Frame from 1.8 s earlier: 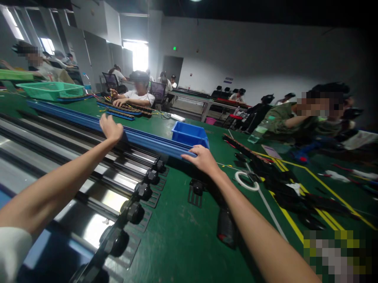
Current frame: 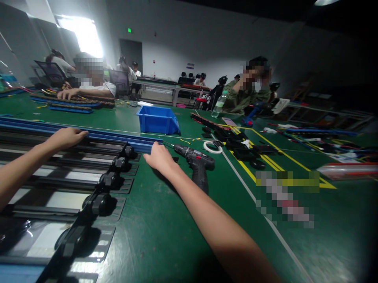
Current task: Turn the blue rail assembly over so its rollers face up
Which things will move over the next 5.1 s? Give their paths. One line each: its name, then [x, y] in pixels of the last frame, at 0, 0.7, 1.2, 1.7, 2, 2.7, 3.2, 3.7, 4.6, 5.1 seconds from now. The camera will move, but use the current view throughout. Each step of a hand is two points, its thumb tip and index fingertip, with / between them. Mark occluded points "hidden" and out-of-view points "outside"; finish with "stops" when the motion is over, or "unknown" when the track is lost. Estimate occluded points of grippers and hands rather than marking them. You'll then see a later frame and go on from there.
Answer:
long blue rail: [68, 132] [58, 130] [55, 129] [50, 129] [54, 130] [58, 130] [49, 127] [45, 129] [41, 129] [40, 129]
left hand: [89, 134]/[82, 137] [85, 131]/[73, 137] [80, 130]/[69, 135] unknown
right hand: [147, 155]/[155, 148] [136, 160]/[149, 141] [135, 161]/[149, 140] [137, 159]/[147, 141] [139, 157]/[148, 140] [134, 164]/[144, 141] [136, 161]/[145, 142] [135, 164]/[144, 143] [128, 163]/[138, 142] [136, 159]/[135, 144]

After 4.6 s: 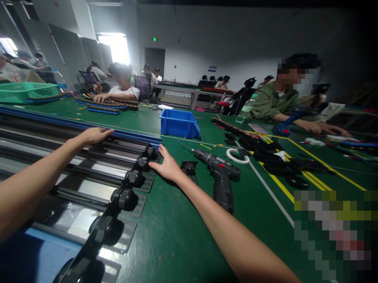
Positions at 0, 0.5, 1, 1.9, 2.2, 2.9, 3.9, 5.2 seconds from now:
long blue rail: [84, 127] [82, 128] [83, 127] [80, 127] [77, 127] [73, 128] [65, 127] [45, 134]
left hand: [114, 131]/[108, 133] [113, 131]/[103, 135] [113, 132]/[105, 133] [113, 132]/[107, 134] [112, 131]/[106, 133] [111, 133]/[110, 134] [110, 133]/[108, 136] [96, 140]/[97, 142]
right hand: [150, 164]/[160, 144] [157, 161]/[157, 146] [158, 161]/[156, 147] unknown

